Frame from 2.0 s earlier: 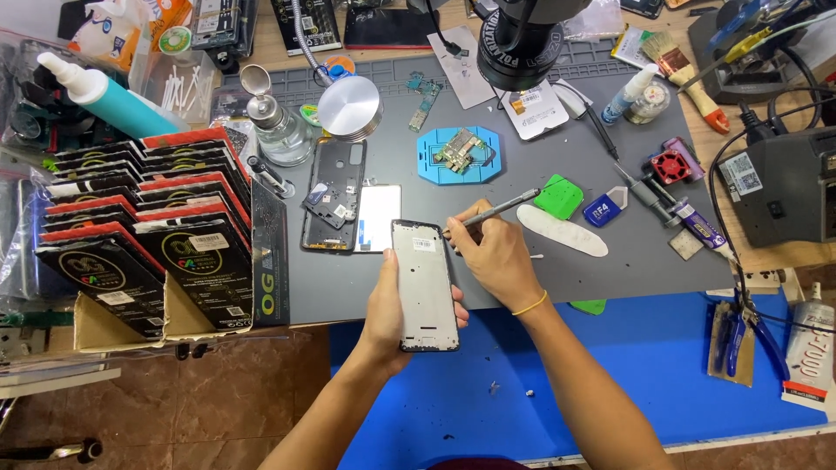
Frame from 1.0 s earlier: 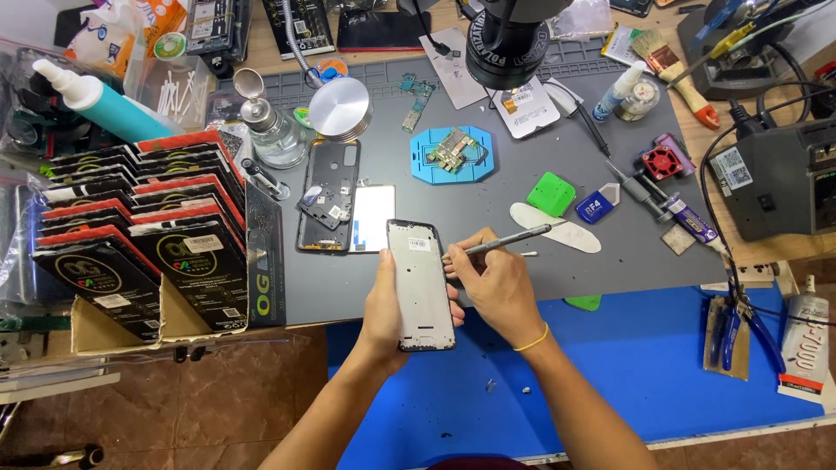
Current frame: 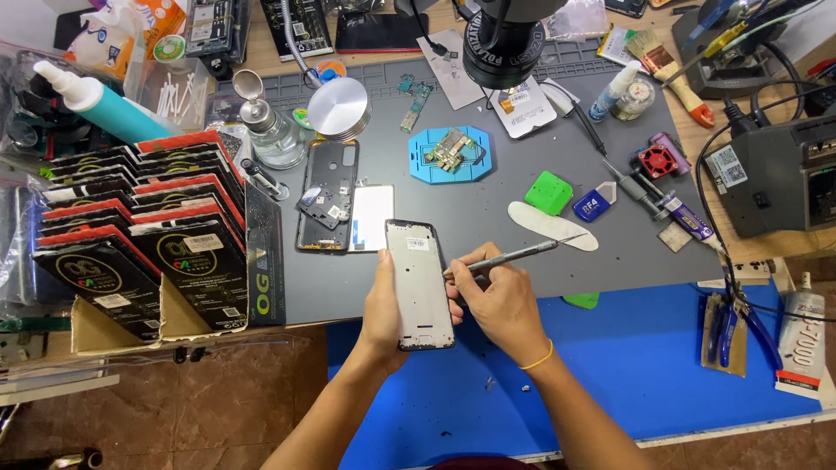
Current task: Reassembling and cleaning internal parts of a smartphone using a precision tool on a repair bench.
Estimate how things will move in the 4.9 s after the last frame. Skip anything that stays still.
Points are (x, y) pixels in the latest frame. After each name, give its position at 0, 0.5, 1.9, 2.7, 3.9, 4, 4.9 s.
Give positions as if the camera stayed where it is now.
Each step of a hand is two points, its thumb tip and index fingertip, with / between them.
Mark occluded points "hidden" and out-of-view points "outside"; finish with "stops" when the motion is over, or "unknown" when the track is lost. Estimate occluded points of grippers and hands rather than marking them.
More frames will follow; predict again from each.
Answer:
smartphone frame with silver plate: (419, 285) (415, 284) (431, 267) (453, 306) (437, 311) (434, 311) (456, 324)
metal precision knife: (512, 256) (522, 260) (490, 208) stops
left hand: (379, 246)/(450, 277) (378, 249)/(444, 265) (391, 230)/(473, 247) (418, 283)/(486, 282) (400, 276)/(472, 286) (396, 274)/(472, 286) (427, 283)/(495, 309)
right hand: (453, 262)/(459, 269) (463, 259)/(465, 262) (529, 203)/(549, 227) (488, 214)/(480, 203) (477, 227)/(481, 252) (472, 220)/(493, 261) (475, 218)/(487, 232)

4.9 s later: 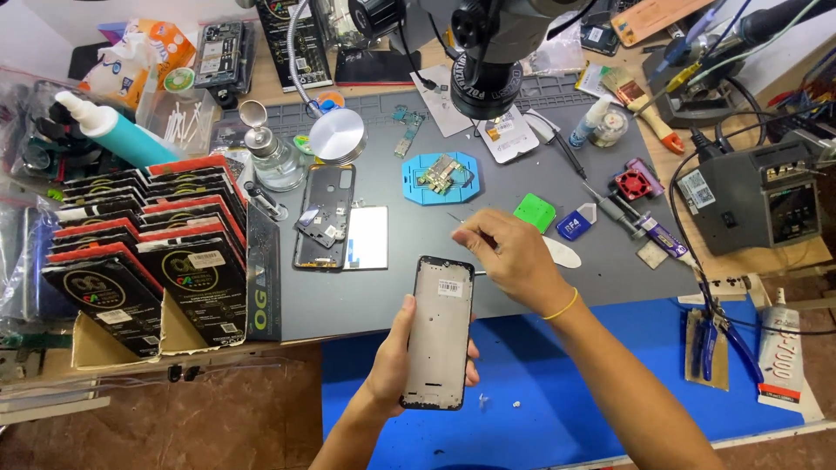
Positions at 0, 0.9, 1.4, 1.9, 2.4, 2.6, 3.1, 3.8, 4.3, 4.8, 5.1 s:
smartphone frame with silver plate: (439, 333) (403, 305) (423, 309) (422, 305) (418, 306) (419, 306) (422, 313) (414, 310) (410, 296) (443, 254) (455, 263)
left hand: (411, 294)/(477, 319) (367, 273)/(441, 281) (384, 277)/(459, 287) (385, 283)/(449, 278) (379, 277)/(450, 281) (379, 278)/(451, 280) (383, 283)/(455, 285) (378, 279)/(451, 291) (394, 266)/(420, 326) (469, 296)/(406, 216) (485, 316)/(421, 220)
right hand: (457, 233)/(469, 247) (477, 258)/(482, 267) (470, 209)/(464, 196) (436, 249)/(443, 257) (455, 225)/(485, 247) (457, 234)/(448, 211) (457, 215)/(480, 255) (463, 213)/(492, 233) (432, 270)/(402, 269) (496, 281)/(457, 259) (486, 286)/(464, 210)

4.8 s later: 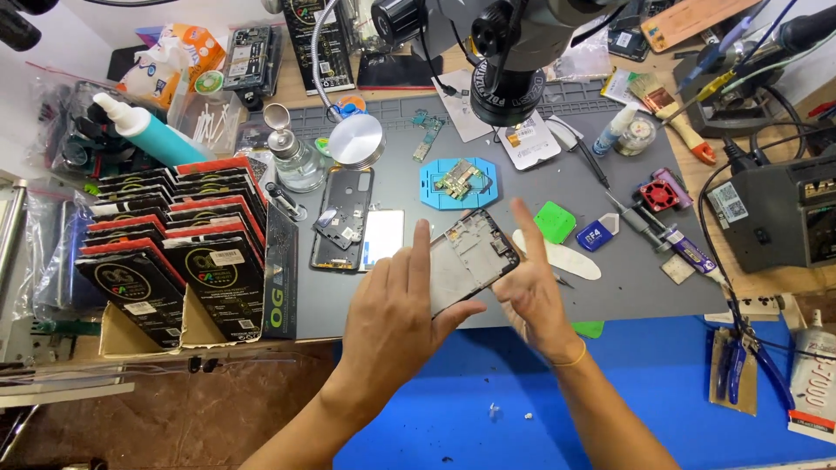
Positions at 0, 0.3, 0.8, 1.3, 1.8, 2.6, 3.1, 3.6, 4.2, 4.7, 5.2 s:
smartphone frame with silver plate: (460, 264) (472, 273) (475, 306) (489, 329) (444, 271) (412, 254) (422, 261) (432, 273) stops
cotton swab with dirty tip: (501, 278) (501, 278) (501, 278) (501, 278) (501, 278) (501, 278) (501, 278) (485, 245) hidden hidden hidden
left hand: (485, 307)/(424, 225) (501, 329)/(439, 229) outside/(494, 317) outside/(531, 338) (401, 316)/(460, 300) (384, 219)/(404, 193) (394, 236)/(415, 198) (414, 242)/(431, 206) (421, 239)/(427, 214) (422, 238)/(430, 216) (424, 238)/(437, 216)
right hand: (513, 293)/(474, 269) (503, 298)/(483, 219) (542, 268)/(472, 237) (544, 261)/(456, 257) (513, 253)/(432, 280) (512, 288)/(513, 271) (514, 263)/(516, 256) (488, 249)/(481, 246) (427, 218)/(429, 219) (435, 229)/(442, 231) (449, 248)/(454, 247)

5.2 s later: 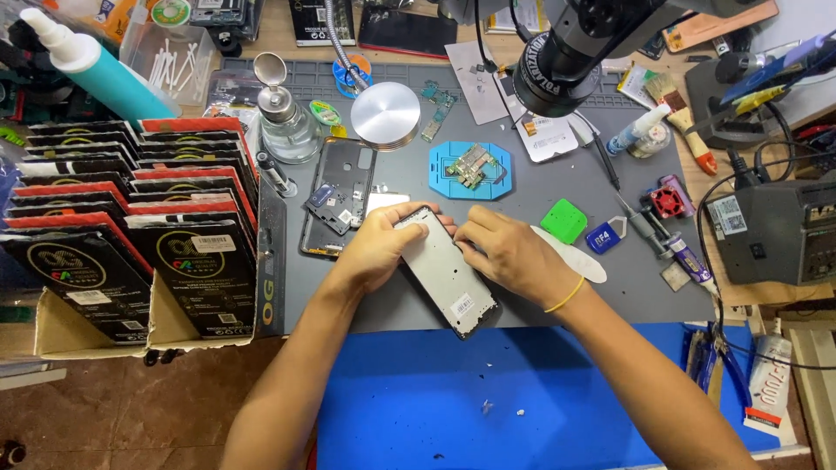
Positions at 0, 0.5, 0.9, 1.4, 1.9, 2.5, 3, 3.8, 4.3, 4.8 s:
metal precision knife: (522, 241) (522, 241) (522, 241) (522, 241) (532, 242) (521, 212) (500, 213) (500, 207) (499, 221) (505, 232)
right hand: (461, 244)/(468, 243) (448, 219)/(454, 227) (468, 251)/(473, 255) (537, 275)/(535, 267) (547, 253)/(553, 251) (463, 218)/(463, 209) (445, 207)/(442, 198) (445, 203)/(444, 201) (448, 211)/(449, 212) (449, 223)/(451, 219)

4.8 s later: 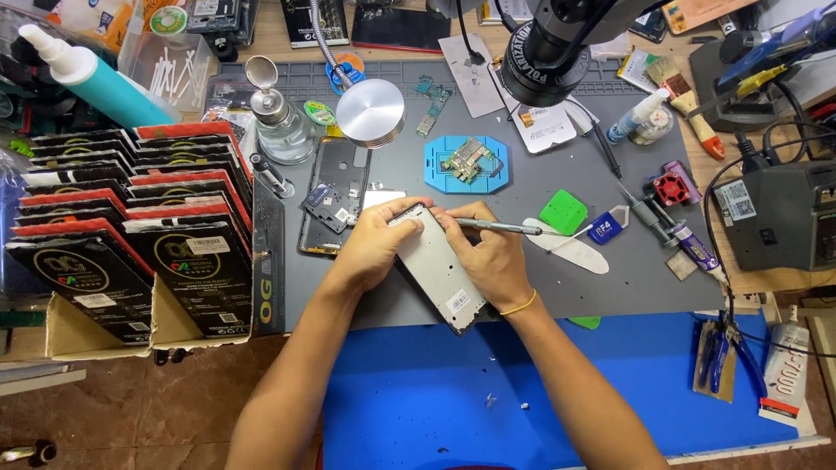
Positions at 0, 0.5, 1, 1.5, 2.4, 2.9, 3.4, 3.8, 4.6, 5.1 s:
metal precision knife: (498, 226) (499, 227) (503, 234) (514, 245) (528, 269) (542, 285) (562, 317) (556, 359) (546, 355) (527, 342)
right hand: (442, 218)/(444, 215) (444, 216)/(444, 210) (450, 224)/(451, 221) (459, 236)/(458, 231) (472, 251)/(472, 249) (482, 266)/(482, 265) (500, 291)/(502, 285) (503, 315)/(506, 311) (498, 306)/(497, 301) (484, 289)/(486, 287)

